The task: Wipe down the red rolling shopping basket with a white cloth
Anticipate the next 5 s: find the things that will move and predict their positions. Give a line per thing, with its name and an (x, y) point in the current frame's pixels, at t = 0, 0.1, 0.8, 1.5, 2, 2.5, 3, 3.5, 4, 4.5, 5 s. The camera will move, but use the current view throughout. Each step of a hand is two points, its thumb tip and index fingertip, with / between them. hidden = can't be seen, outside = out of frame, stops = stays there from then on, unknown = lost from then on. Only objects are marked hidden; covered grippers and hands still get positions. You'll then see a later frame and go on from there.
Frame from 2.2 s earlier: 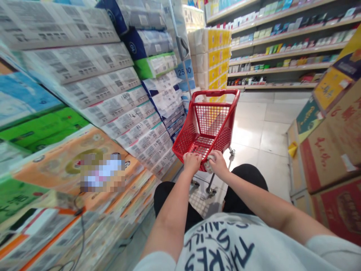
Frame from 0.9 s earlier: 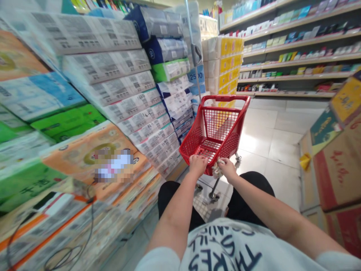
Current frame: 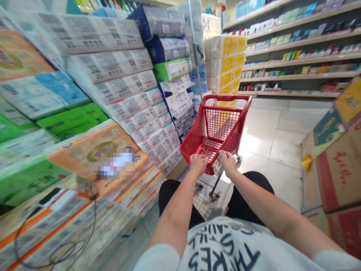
red rolling shopping basket: (216, 135) (215, 135) (215, 135) (213, 136) (208, 135) (207, 135) (209, 134) (210, 134) (209, 135) (215, 133) (219, 134)
white cloth: (218, 164) (217, 163) (220, 168) (210, 157) (205, 164) (203, 163) (205, 151) (206, 152) (207, 164) (210, 163) (218, 160)
left hand: (207, 158)/(208, 162) (207, 158)/(208, 162) (216, 157)/(214, 160) (201, 155)/(200, 161) (197, 154)/(194, 162) (194, 152)/(192, 159) (196, 152)/(193, 160) (193, 156)/(190, 163) (194, 156)/(192, 163) (199, 153)/(197, 160) (210, 152)/(207, 160)
right hand: (221, 153)/(220, 154) (220, 153)/(220, 152) (220, 165)/(218, 161) (212, 163)/(211, 154) (207, 167)/(205, 160) (205, 165)/(202, 158) (207, 158)/(206, 150) (209, 157)/(205, 149) (210, 166)/(206, 158) (212, 164)/(210, 158) (220, 160)/(220, 156)

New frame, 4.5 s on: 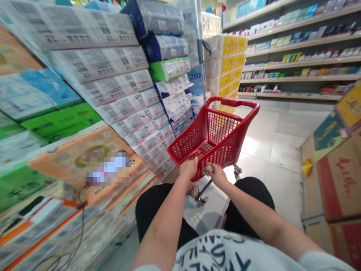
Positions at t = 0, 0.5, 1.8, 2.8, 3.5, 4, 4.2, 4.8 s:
red rolling shopping basket: (214, 138) (218, 138) (222, 142) (209, 143) (209, 143) (211, 145) stops
white cloth: (208, 169) (217, 166) (218, 164) (199, 161) (200, 161) (201, 162) (202, 162) (205, 165)
left hand: (197, 159)/(194, 166) (208, 158)/(205, 166) (204, 162)/(201, 168) (191, 164)/(189, 171) (193, 165)/(190, 171) (195, 167)/(192, 173) (196, 168)/(194, 173) (198, 168)/(197, 172)
right hand: (211, 170)/(208, 164) (219, 166)/(218, 162) (221, 168)/(221, 159) (200, 165)/(194, 159) (201, 162)/(200, 164) unknown

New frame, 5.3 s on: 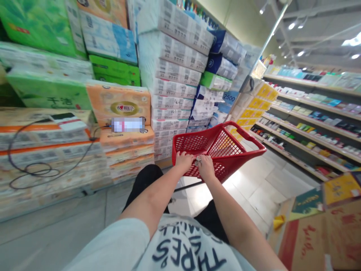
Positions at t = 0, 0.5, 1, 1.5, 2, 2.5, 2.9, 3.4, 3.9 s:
red rolling shopping basket: (216, 152) (217, 153) (219, 161) (219, 160) (219, 159) (217, 162) (213, 158) (209, 157) (215, 152)
white cloth: (198, 162) (195, 160) (197, 164) (205, 163) (206, 164) (209, 167) (210, 168) (211, 169) (212, 160)
left hand: (194, 158)/(194, 160) (189, 159)/(191, 163) (187, 156)/(187, 160) (185, 154)/(186, 157) (185, 156)/(185, 159) (186, 158)/(185, 162) (168, 174)/(177, 168) (176, 174)/(182, 166) (185, 159)/(188, 158)
right hand: (200, 161)/(198, 159) (195, 161)/(196, 160) (198, 160)/(197, 156) (210, 166)/(206, 160) (211, 167)/(205, 159) (215, 172)/(207, 163) (216, 175)/(207, 164) (214, 169)/(208, 164) (213, 163)/(208, 157)

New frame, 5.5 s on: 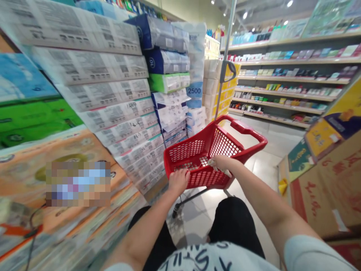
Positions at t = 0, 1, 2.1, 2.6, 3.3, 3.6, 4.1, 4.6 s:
white cloth: (214, 164) hidden (212, 165) (201, 165) (207, 164) (224, 168) (199, 172) (200, 171)
left hand: (188, 173)/(187, 172) (189, 173)/(189, 169) (186, 171)/(186, 167) (190, 173)/(190, 164) (185, 180)/(191, 168) (185, 181)/(191, 169) (187, 178)/(193, 168) (187, 182)/(193, 170)

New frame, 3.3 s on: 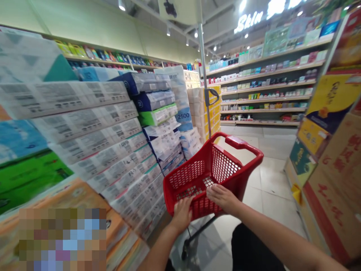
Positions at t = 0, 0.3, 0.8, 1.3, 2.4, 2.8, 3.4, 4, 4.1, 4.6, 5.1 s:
red rolling shopping basket: (210, 177) (211, 178) (215, 182) (214, 181) (211, 189) stops
white cloth: (210, 189) (228, 189) (203, 201) (204, 199) (205, 210) (204, 213) (201, 209) (210, 211) (211, 211) (208, 210) (207, 210)
left hand: (191, 213)/(194, 197) (190, 215)/(195, 197) (193, 211)/(197, 196) (193, 216)/(197, 199) (188, 221)/(192, 202) (190, 224)/(192, 202) (191, 220)/(193, 203) (190, 221)/(193, 205) stops
right hand: (215, 200)/(207, 195) (230, 193)/(223, 188) (205, 206)/(198, 201) (207, 201)/(202, 196) (199, 204)/(198, 204) stops

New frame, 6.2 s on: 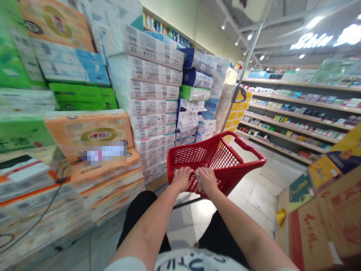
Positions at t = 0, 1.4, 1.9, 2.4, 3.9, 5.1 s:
white cloth: (199, 179) (215, 180) (219, 174) (224, 169) (185, 182) (194, 182)
left hand: (188, 180)/(193, 171) (185, 178)/(190, 171) (183, 179)/(188, 170) (184, 177)/(188, 169) (178, 173)/(180, 168) (177, 172)/(178, 170)
right hand: (199, 172)/(199, 169) (210, 168)/(211, 170) unknown

